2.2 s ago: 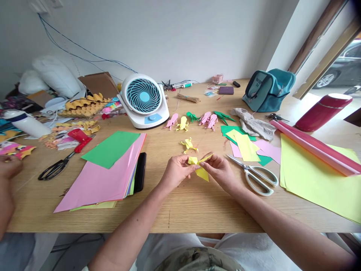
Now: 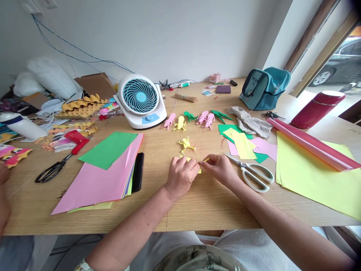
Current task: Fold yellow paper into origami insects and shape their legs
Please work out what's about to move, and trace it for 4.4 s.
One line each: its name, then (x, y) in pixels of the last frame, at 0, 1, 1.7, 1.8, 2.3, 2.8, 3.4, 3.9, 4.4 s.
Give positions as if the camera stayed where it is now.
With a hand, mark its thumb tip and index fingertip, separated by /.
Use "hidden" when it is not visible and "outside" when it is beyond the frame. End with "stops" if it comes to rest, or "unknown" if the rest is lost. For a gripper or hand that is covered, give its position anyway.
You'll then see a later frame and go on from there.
yellow origami insect: (196, 163) (192, 166) (196, 180) (196, 181) (195, 174) (193, 169) (193, 170) (194, 170) (190, 175)
left hand: (196, 166)/(195, 170) (198, 165)/(198, 166) (203, 173)/(198, 176) (204, 174)/(200, 176) (201, 168)/(200, 167) (196, 167)/(197, 169) (198, 168)/(197, 171) (195, 171)/(199, 167) (195, 171)/(189, 179)
right hand: (198, 162)/(206, 169) (201, 163)/(201, 164) (203, 167)/(201, 170) (202, 167)/(200, 170) (202, 164)/(201, 161) (200, 164)/(201, 167) (198, 165)/(200, 168) (197, 165)/(199, 167) (193, 170)/(195, 170)

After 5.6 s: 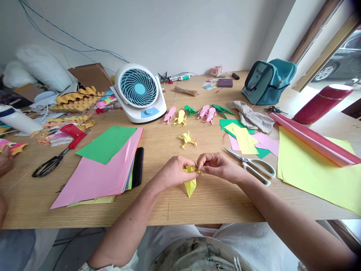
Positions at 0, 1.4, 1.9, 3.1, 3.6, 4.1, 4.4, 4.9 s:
yellow origami insect: (191, 177) (191, 169) (194, 160) (202, 159) (202, 159) (202, 162) (206, 156) (205, 156)
left hand: (199, 174)/(194, 178) (198, 167)/(194, 165) (194, 161)/(195, 159) (198, 156)/(194, 157) (197, 156)/(194, 162) (197, 160)/(195, 164) stops
right hand: (200, 170)/(201, 170) (197, 166)/(199, 166) (202, 158)/(203, 160) (199, 159)/(204, 162) (203, 165)/(198, 166) (203, 163)/(201, 164) (201, 159)/(203, 161) (197, 163)/(201, 161)

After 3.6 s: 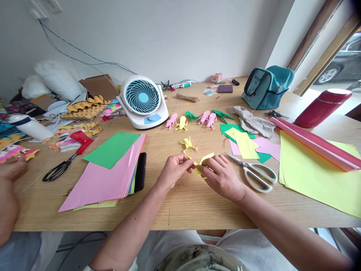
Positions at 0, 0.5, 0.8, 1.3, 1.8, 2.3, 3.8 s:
right hand: (203, 170)/(198, 170) (204, 167)/(201, 169) (202, 164)/(204, 166) (197, 168)/(201, 165) (197, 166)/(206, 170) (197, 165)/(202, 170) (201, 164)/(203, 168)

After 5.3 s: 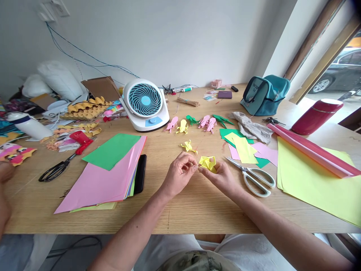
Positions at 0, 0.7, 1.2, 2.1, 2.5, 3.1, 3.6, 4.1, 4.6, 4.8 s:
yellow origami insect: (208, 163) (205, 160) (197, 163) (199, 162) (201, 163) (201, 169) (202, 169) (202, 170) (200, 164) (199, 162)
left hand: (198, 165)/(197, 168) (200, 162)/(198, 160) (196, 159)/(194, 152) (194, 158)/(192, 152) (193, 158)/(193, 155) (195, 160)/(196, 160) (196, 164)/(193, 164) (197, 165)/(196, 160) (197, 164)/(195, 153) (197, 163)/(195, 152)
right hand: (198, 169)/(207, 174) (199, 165)/(198, 167) (200, 165)/(197, 157) (200, 164)/(204, 148) (205, 159)/(203, 150) (207, 160)/(205, 159) (206, 158)/(208, 160) (206, 158)/(204, 158) (207, 157)/(206, 154) (208, 156)/(205, 152)

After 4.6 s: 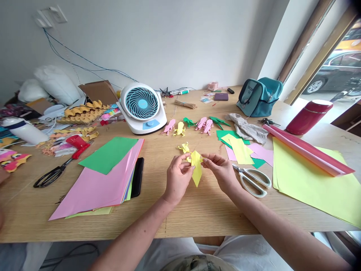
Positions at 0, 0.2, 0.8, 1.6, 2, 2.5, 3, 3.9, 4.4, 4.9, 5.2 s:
yellow origami insect: (196, 166) (196, 164) (198, 164) (195, 160) (193, 159) (186, 156) stops
left hand: (194, 166)/(191, 155) (193, 165)/(191, 154) (195, 166)/(194, 153) (195, 163)/(185, 146) (197, 163)/(195, 163) (191, 158)/(186, 162) (191, 158)/(187, 162) (193, 158)/(189, 162) (193, 157)/(190, 161) (191, 157)/(186, 163) (191, 157)/(186, 164)
right hand: (203, 159)/(202, 156) (204, 158)/(202, 154) (206, 158)/(207, 161) (195, 166)/(196, 168) (196, 164)/(196, 165) (190, 173)/(195, 176) (192, 171)/(194, 172) (191, 172)/(194, 173) (191, 171)/(195, 167) (195, 164)/(193, 167) (189, 170)/(192, 180)

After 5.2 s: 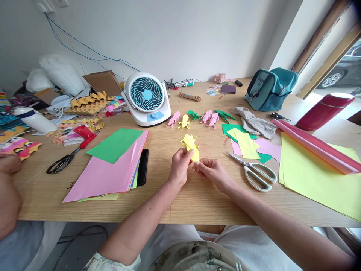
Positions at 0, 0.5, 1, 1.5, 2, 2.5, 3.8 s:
yellow origami insect: (192, 148) (191, 149) (209, 153) (215, 150) (208, 151) (207, 155) (208, 158)
yellow origami insect: (190, 142) (190, 142) (190, 142) (190, 142) (192, 147) (195, 152) (195, 153)
left hand: (196, 149)/(190, 156) (195, 151)/(194, 152) (206, 161)/(204, 159) (183, 143)/(195, 141) (190, 151)/(195, 143) (195, 157)/(198, 149) (194, 158)/(200, 149)
right hand: (194, 162)/(196, 172) (196, 161)/(200, 176) (208, 151)/(208, 156) (216, 145)/(214, 151) (210, 149)/(208, 156) (207, 155)/(206, 160) (207, 155)/(208, 165)

